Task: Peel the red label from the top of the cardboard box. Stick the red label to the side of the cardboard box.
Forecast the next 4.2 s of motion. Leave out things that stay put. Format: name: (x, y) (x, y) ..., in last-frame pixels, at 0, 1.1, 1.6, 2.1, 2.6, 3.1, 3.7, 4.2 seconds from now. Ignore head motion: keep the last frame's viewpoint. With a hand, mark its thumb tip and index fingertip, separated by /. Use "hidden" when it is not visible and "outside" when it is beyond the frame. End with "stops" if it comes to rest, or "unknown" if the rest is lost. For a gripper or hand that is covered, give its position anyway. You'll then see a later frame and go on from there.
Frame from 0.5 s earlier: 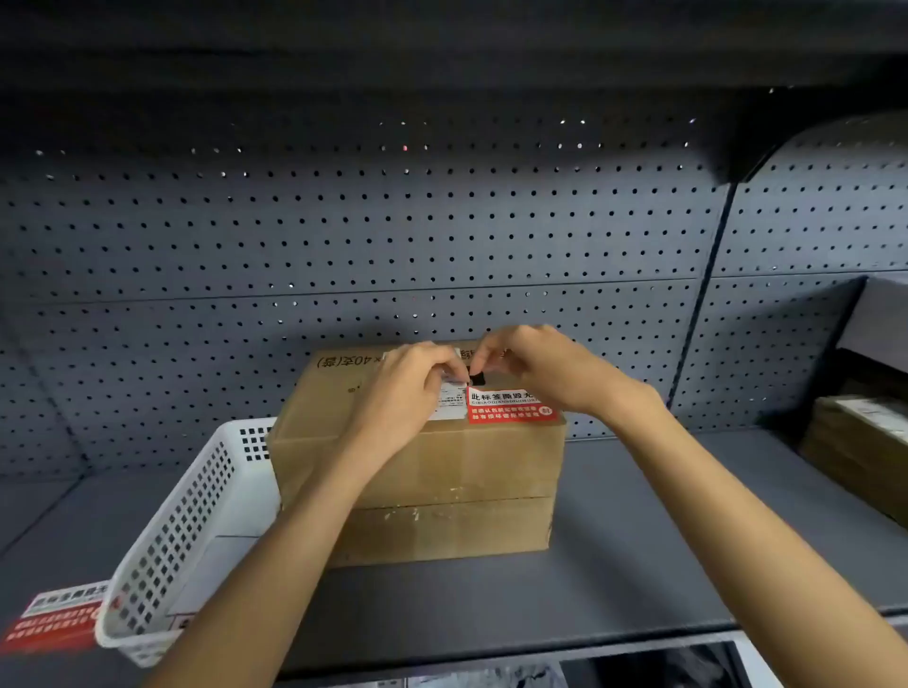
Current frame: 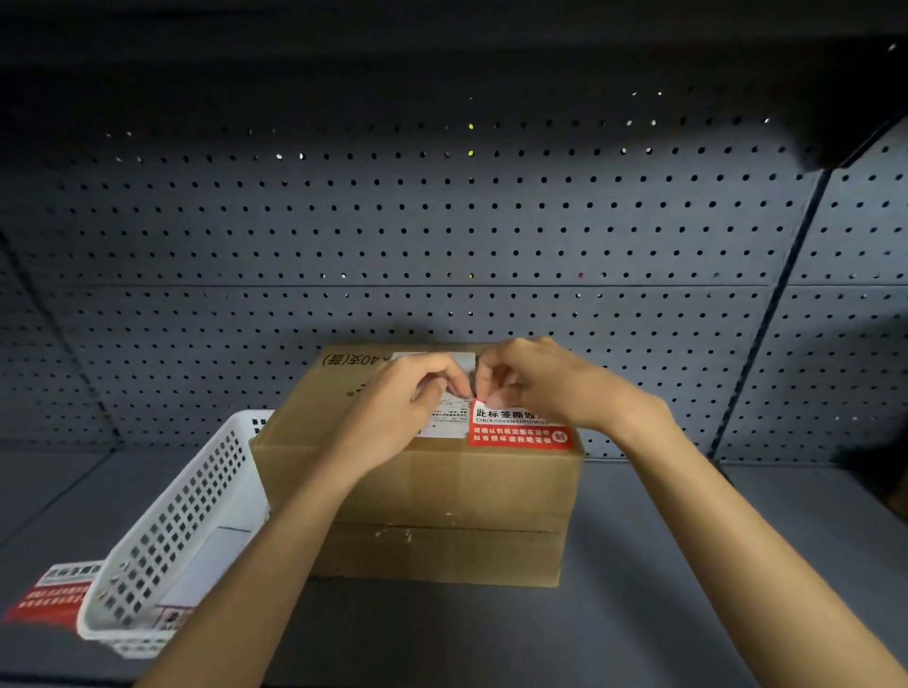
red and white sticker label: (519, 428) (534, 419) (531, 415) (412, 539) (430, 538) (425, 533) (424, 535) (431, 522)
left hand: (443, 377)/(468, 394) (433, 382)/(453, 397) (455, 359)/(445, 357) (397, 514)/(387, 526) (404, 517)/(387, 529) (400, 509)/(373, 529) (393, 510)/(360, 521) (414, 553)/(424, 554)
right hand: (490, 396)/(479, 401) (526, 374)/(528, 379) (527, 368)/(529, 372) (432, 520)/(420, 480) (453, 511)/(462, 501) (448, 510)/(464, 497) (483, 523)/(463, 518) (461, 553)/(427, 545)

